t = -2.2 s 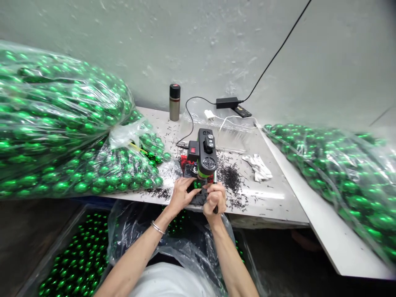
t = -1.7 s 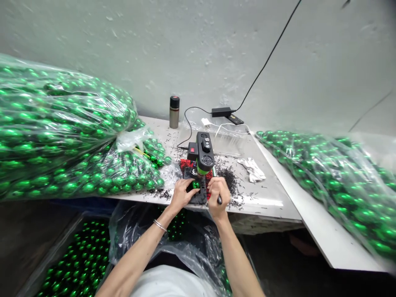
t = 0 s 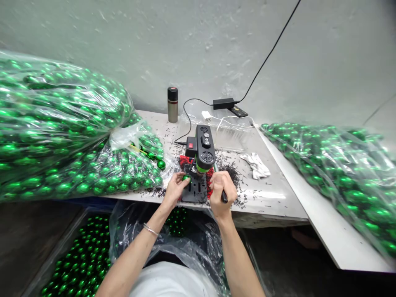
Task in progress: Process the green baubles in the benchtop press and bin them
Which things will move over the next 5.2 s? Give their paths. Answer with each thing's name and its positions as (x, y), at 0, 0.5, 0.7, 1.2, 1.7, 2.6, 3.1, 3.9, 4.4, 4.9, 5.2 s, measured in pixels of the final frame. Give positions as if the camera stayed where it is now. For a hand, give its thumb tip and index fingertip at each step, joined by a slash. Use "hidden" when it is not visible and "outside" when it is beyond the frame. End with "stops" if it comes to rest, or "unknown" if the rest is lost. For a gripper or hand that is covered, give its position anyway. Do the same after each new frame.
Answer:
press lever with black grip: (224, 196) (222, 197) (221, 199) (214, 204) (221, 199) (220, 199) (228, 189) (224, 196) (223, 198) (217, 203) (214, 205)
shiny green bauble: (186, 178) (194, 182) (196, 183) (196, 183) (194, 184) hidden hidden hidden hidden hidden hidden
shiny green bauble: (161, 165) (161, 165) (161, 165) (161, 165) (161, 165) (177, 173) (190, 179) (195, 183) stops
left hand: (189, 178)/(186, 175) (197, 186)/(195, 178) (198, 186)/(196, 178) (198, 186)/(196, 179) (197, 189)/(195, 180) (177, 171)/(178, 168) (193, 181)/(191, 176) (195, 187)/(196, 180) stops
right hand: (218, 178)/(211, 190) (217, 181)/(210, 191) (216, 183)/(209, 192) (213, 193)/(206, 197) (216, 184)/(210, 194) (214, 184)/(208, 193) (220, 171)/(215, 186) (218, 178)/(212, 190) (217, 181)/(211, 192) (214, 189)/(207, 196) (213, 194)/(206, 197)

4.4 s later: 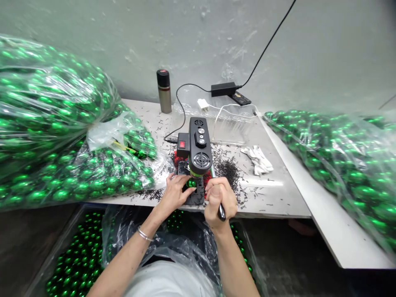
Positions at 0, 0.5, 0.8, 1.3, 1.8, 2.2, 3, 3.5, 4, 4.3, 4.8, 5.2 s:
press lever with black grip: (221, 211) (214, 213) (211, 213) (225, 209) (220, 210) (219, 210) (218, 210) (217, 211) (210, 213) (205, 212) (220, 209) (217, 208)
shiny green bauble: (192, 183) (192, 184) (192, 184) (188, 184) (168, 247) hidden hidden hidden hidden hidden hidden hidden
shiny green bauble: hidden hidden hidden hidden hidden (159, 157) (188, 185) (192, 183) (193, 184) (193, 184) (179, 203) hidden
left hand: (192, 186)/(192, 178) (193, 187)/(192, 179) (193, 187)/(192, 179) (193, 188)/(191, 179) (153, 164)/(155, 158) (164, 159)/(163, 151) (190, 188)/(190, 180) (193, 186)/(193, 177) (193, 186)/(193, 178) (194, 185)/(193, 177) (174, 190)/(172, 177) (162, 149)/(159, 144)
right hand: (214, 189)/(206, 202) (210, 197)/(203, 204) (210, 200)/(201, 203) (216, 189)/(208, 202) (214, 188)/(207, 202) (213, 189)/(206, 203) (212, 190)/(204, 202) (211, 191)/(204, 203) (209, 199)/(201, 202) (204, 199)/(198, 203) (214, 188)/(205, 196) (213, 190)/(205, 199)

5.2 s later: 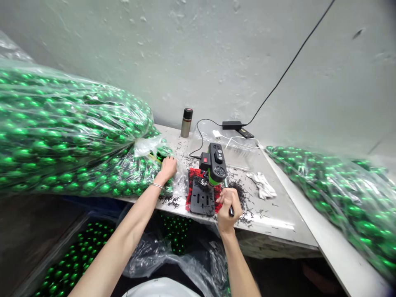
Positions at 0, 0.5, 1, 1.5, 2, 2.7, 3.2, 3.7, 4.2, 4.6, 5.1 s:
press lever with black grip: (231, 210) (232, 209) (231, 210) (231, 210) (225, 216) (234, 209) (230, 211) (230, 212) (230, 211) (236, 206) (236, 206)
shiny green bauble: hidden (186, 182) (203, 192) (205, 194) (206, 194) (205, 197) (190, 252) hidden hidden hidden hidden
shiny green bauble: hidden hidden hidden hidden hidden hidden hidden (181, 174) (183, 173) (195, 187) (203, 194)
left hand: (181, 164)/(179, 160) (189, 182)/(187, 179) (203, 197)/(202, 189) (206, 198)/(206, 191) (207, 199)/(206, 192) (204, 203)/(205, 194) (174, 170)/(175, 169) (183, 176)/(182, 174) (187, 174)/(187, 170) (196, 185)/(195, 182) (205, 197)/(204, 189)
right hand: (228, 194)/(221, 202) (228, 194)/(221, 201) (227, 195)/(220, 200) (227, 196)/(219, 202) (224, 202)/(216, 208) (228, 195)/(221, 202) (226, 196)/(219, 202) (226, 196)/(219, 203) (226, 197)/(219, 204) (231, 189)/(224, 198) (231, 188)/(225, 199)

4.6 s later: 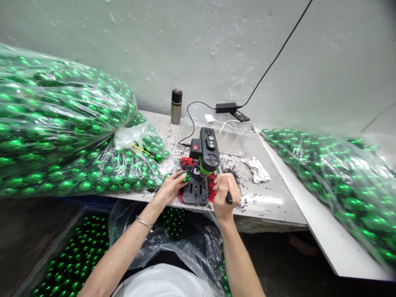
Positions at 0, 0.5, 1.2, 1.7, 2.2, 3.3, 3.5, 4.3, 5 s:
press lever with black grip: (228, 197) (228, 198) (220, 205) (216, 207) (217, 206) (222, 202) (223, 202) (225, 201) (227, 201)
shiny green bauble: (186, 177) (196, 183) (198, 185) (198, 186) (198, 185) hidden hidden hidden hidden
shiny green bauble: (167, 177) (167, 177) (167, 177) (167, 177) (167, 177) (171, 173) (174, 174) (196, 183) (196, 181)
left hand: (188, 176)/(186, 172) (198, 186)/(197, 178) (200, 188)/(198, 180) (201, 189)/(199, 181) (201, 188)/(199, 180) (173, 177)/(173, 169) (179, 176)/(175, 170) (198, 187)/(198, 179) (198, 185)/(197, 180)
right hand: (223, 179)/(215, 190) (222, 179)/(216, 191) (217, 190)/(210, 197) (215, 195)/(207, 198) (216, 190)/(210, 199) (218, 186)/(211, 196) (218, 186)/(212, 196) stops

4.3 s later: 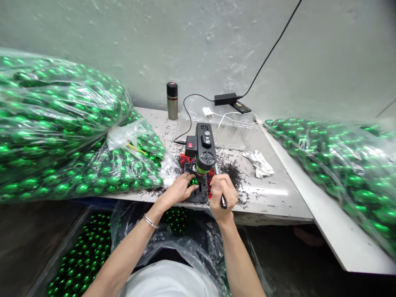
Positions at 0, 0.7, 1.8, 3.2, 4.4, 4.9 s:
press lever with black grip: (223, 200) (225, 201) (224, 203) (216, 207) (224, 200) (223, 200)
shiny green bauble: (194, 181) (195, 179) (192, 180) (195, 181) (176, 212) hidden
left hand: (197, 185)/(197, 177) (198, 183)/(196, 177) (192, 185)/(195, 178) (200, 187)/(199, 179) (162, 163)/(165, 162) (165, 158)/(166, 155)
right hand: (217, 183)/(211, 193) (218, 183)/(212, 194) (217, 184)/(211, 195) (216, 194)/(207, 199) (219, 181)/(211, 190) (218, 182)/(210, 190)

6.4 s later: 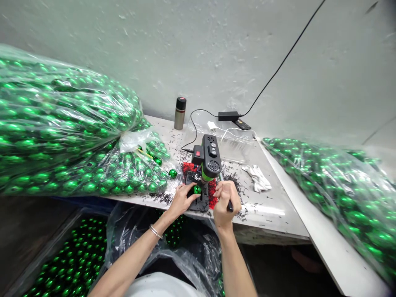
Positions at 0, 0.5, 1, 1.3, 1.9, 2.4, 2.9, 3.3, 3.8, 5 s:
press lever with black grip: (230, 205) (229, 206) (218, 214) (218, 214) (220, 214) (229, 206) (227, 207) (227, 207) (234, 197) (231, 203)
shiny green bauble: (197, 190) (198, 191) (198, 186) (198, 185) (196, 190) (193, 198) (193, 198) (193, 198) (193, 198) hidden
shiny green bauble: (173, 174) (173, 174) (173, 174) (173, 174) (173, 174) (177, 174) (180, 174) (188, 181) (196, 184) (198, 186)
left hand: (198, 194)/(198, 185) (198, 195)/(198, 187) (200, 195)/(200, 187) (200, 195)/(200, 187) (201, 195)/(199, 186) (171, 170)/(173, 169) (180, 175)/(179, 170) (187, 180)/(186, 176) (196, 188)/(194, 181) (196, 190)/(197, 182)
right hand: (226, 187)/(216, 196) (225, 188)/(216, 197) (216, 200)/(209, 205) (217, 202)/(208, 206) (220, 197)/(213, 205) (222, 188)/(216, 200) (222, 189)/(215, 200) (222, 191)/(215, 201) (227, 178)/(222, 195) (225, 184)/(219, 198)

